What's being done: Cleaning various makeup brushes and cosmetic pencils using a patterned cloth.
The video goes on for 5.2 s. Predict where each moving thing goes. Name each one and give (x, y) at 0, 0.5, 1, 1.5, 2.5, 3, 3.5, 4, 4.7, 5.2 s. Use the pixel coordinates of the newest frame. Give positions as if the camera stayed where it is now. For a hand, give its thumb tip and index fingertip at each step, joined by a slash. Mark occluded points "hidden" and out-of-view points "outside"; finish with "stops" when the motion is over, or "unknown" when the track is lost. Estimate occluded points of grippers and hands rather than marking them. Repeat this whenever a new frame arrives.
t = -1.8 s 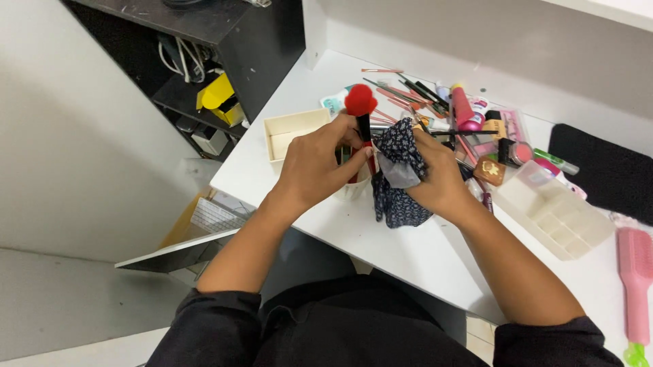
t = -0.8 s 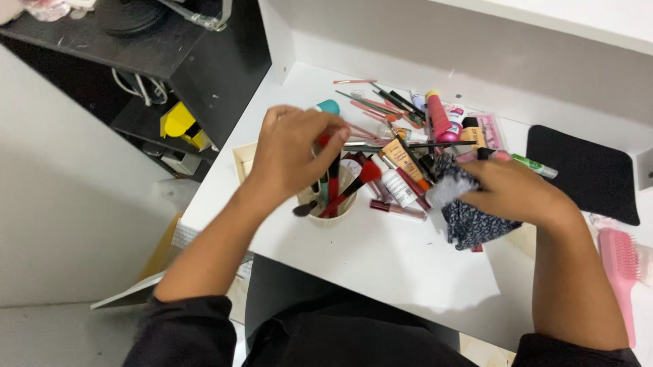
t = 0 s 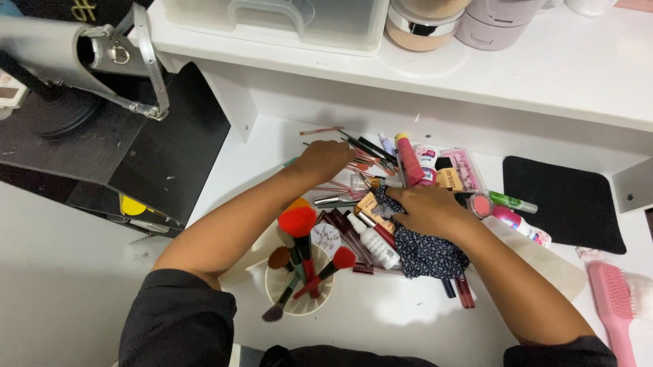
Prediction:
navy floral patterned cloth: (423, 243) (423, 240) (442, 237) (493, 312) (458, 323) (482, 317) (432, 315) (448, 310) (430, 327) (417, 343)
pink makeup brush with orange bristles: (359, 160) (364, 163) (432, 240) (454, 337) (458, 334) (424, 302) (435, 306) (461, 298) (433, 306) (414, 300)
left hand: (342, 161)/(348, 159) (360, 171)/(364, 160) (426, 257)/(428, 240) (452, 356)/(458, 333) (430, 338)/(434, 331) (413, 312)/(425, 298) (412, 307)/(411, 295) (417, 324)/(421, 313) (432, 324)/(425, 299) (414, 300)/(425, 289)
right hand: (398, 218)/(388, 193) (409, 222)/(400, 188) (431, 235)/(446, 203) (514, 280)/(511, 261) (455, 323)/(456, 306) (485, 323)/(484, 302) (426, 323)/(425, 310) (454, 314)/(443, 304) (433, 320)/(425, 314) (424, 327)/(412, 317)

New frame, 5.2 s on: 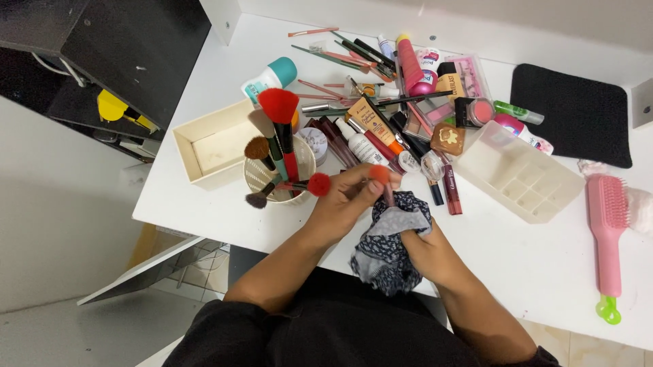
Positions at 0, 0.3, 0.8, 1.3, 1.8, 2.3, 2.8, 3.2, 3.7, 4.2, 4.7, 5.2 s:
navy floral patterned cloth: (392, 243) (394, 243) (403, 240) (394, 243) (390, 243) (394, 242) (431, 220) (434, 224) (433, 219) (422, 220) (419, 220) (420, 211)
pink makeup brush with orange bristles: (389, 197) (384, 190) (403, 199) (389, 198) (388, 194) (366, 169) (406, 215) (406, 218) (403, 213) (402, 211) (403, 211) (407, 198)
left hand: (382, 185)/(396, 177) (370, 178)/(380, 169) (404, 203)/(410, 192) (387, 195)/(393, 188) (381, 184)/(392, 180) (362, 173)/(380, 173) (403, 230)/(407, 212) (403, 229)/(405, 211) (398, 226)/(398, 208) (393, 216)/(394, 209) (394, 220)/(397, 207) (389, 211)/(393, 200)
right hand: (400, 228)/(388, 219) (403, 225)/(392, 216) (406, 221)/(399, 206) (409, 226)/(395, 214) (399, 228)/(386, 215) (392, 231)/(389, 217) (425, 216)/(426, 204) (420, 230)/(430, 204) (428, 215)/(436, 198) (419, 227)/(424, 201) (422, 222)/(428, 199) (431, 215)/(433, 188)

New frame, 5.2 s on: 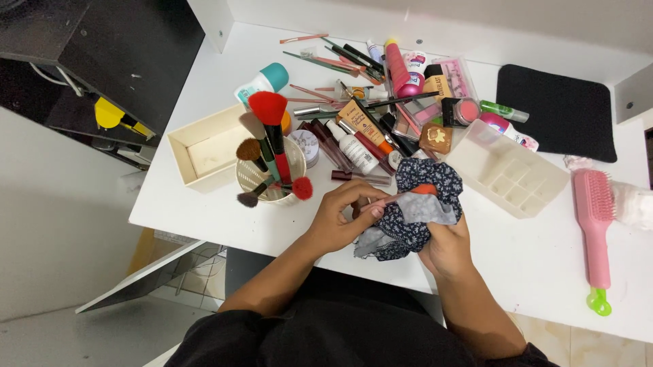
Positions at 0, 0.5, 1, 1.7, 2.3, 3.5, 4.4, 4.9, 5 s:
navy floral patterned cloth: (412, 209) (401, 219) (409, 217) (393, 223) (376, 229) (405, 220) (394, 218) (372, 227) (362, 229)
pink makeup brush with orange bristles: (398, 197) (397, 206) (409, 207) (409, 204) (364, 200) (384, 210) (373, 209) (342, 226) (331, 230)
left hand: (381, 210)/(385, 198) (378, 216)/(371, 210) (384, 220)/(381, 196) (382, 228)/(382, 220) (374, 207)/(371, 194) (385, 217)/(384, 204) (381, 213)/(380, 200) (343, 230)/(340, 215) (332, 234)/(325, 219)
right hand: (423, 213)/(424, 187) (402, 226)/(395, 208) (410, 221)/(400, 213) (402, 226)/(387, 223) (386, 230)/(389, 227) (397, 220)/(406, 193) (383, 222)/(389, 202) (364, 225)/(373, 210) (353, 224)/(360, 208)

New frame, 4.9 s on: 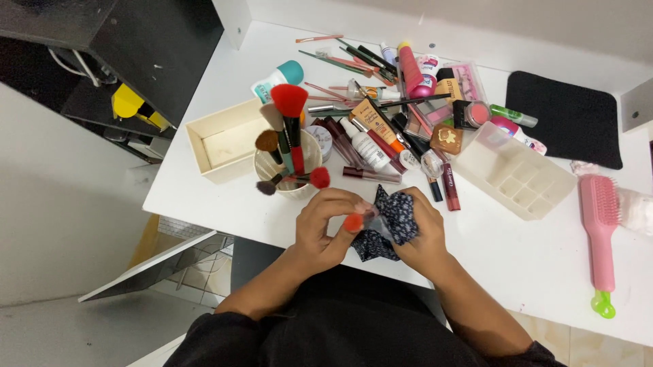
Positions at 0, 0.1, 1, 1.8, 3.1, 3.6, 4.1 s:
navy floral patterned cloth: (386, 222) (375, 224) (328, 211) (313, 205) (347, 161) (369, 205) (389, 209)
pink makeup brush with orange bristles: (362, 218) (353, 220) (246, 177) (262, 144) (252, 176) stops
left hand: (361, 222)/(358, 207) (350, 226)/(344, 211) (246, 184)/(230, 169) (258, 151)/(251, 130) (388, 196)/(387, 185) (346, 161)/(332, 131) (361, 178)/(353, 152)
right hand: (377, 220)/(387, 206) (366, 220)/(374, 203) (326, 203)/(336, 183) (321, 191)/(296, 160) (361, 169)/(349, 144) (383, 187)/(361, 140) (405, 194)/(393, 149)

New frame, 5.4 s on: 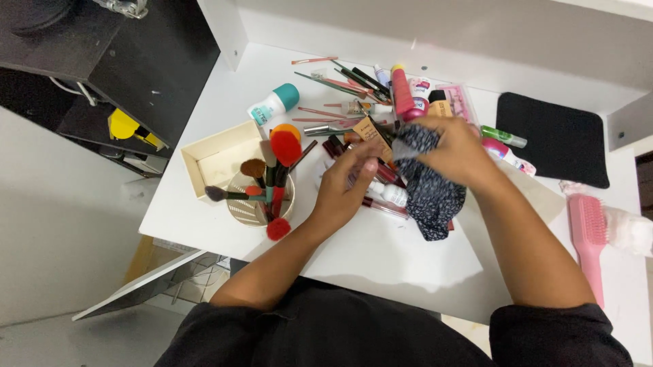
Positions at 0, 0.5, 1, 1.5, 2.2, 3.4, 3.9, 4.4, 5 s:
navy floral patterned cloth: (428, 183) (443, 183) (400, 221) (391, 242) (418, 220) (370, 227) (347, 212) (431, 204) (418, 204)
short black cosmetic pencil: hidden (385, 179) (385, 186) (395, 188) (405, 215) (323, 218) (269, 186) hidden hidden
left hand: (375, 165)/(378, 145) (373, 167)/(379, 156) (387, 188)/(386, 181) (402, 206)/(410, 201) (403, 220)/(403, 216) (317, 221)/(321, 214) (280, 199)/(265, 165) (391, 244)/(393, 239) (389, 154)/(398, 150)
right hand: (408, 154)/(404, 127) (451, 159)/(463, 125) (392, 211)/(381, 201) (405, 220)/(395, 199) (415, 210)/(413, 195) (364, 221)/(374, 204) (349, 178)/(342, 144) (427, 152)/(433, 122) (393, 148)/(393, 126)

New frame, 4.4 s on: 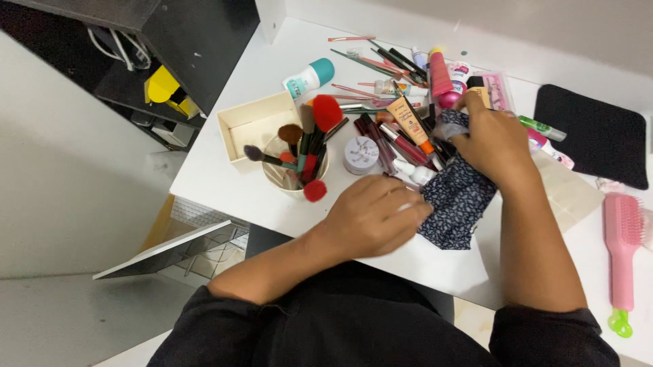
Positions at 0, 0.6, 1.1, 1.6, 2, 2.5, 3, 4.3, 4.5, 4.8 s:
navy floral patterned cloth: (454, 189) (439, 190) (451, 189) (428, 154) (426, 166) (446, 158) (421, 163) (452, 167) (425, 177) (423, 178)
long thin black makeup brush: hidden hidden (399, 111) (403, 133) (428, 158) (441, 161) (435, 110) (494, 117) (471, 104) (435, 84)
left hand: (421, 215)/(425, 209) (418, 135)/(427, 131) (407, 128)/(411, 125) (399, 139)/(402, 153) (422, 165)/(424, 172) (422, 170)/(422, 185) (416, 163)/(407, 157) (424, 169)/(429, 171) (413, 165)/(415, 171) (408, 150)/(399, 139)
right hand: (454, 136)/(462, 107) (418, 134)/(419, 111) (433, 151)/(421, 128) (477, 143)/(474, 134) (448, 145)/(440, 142) (482, 140)/(470, 121) (429, 141)/(434, 125) (475, 126)/(471, 128) (439, 143)/(425, 137) (439, 132)/(432, 121)

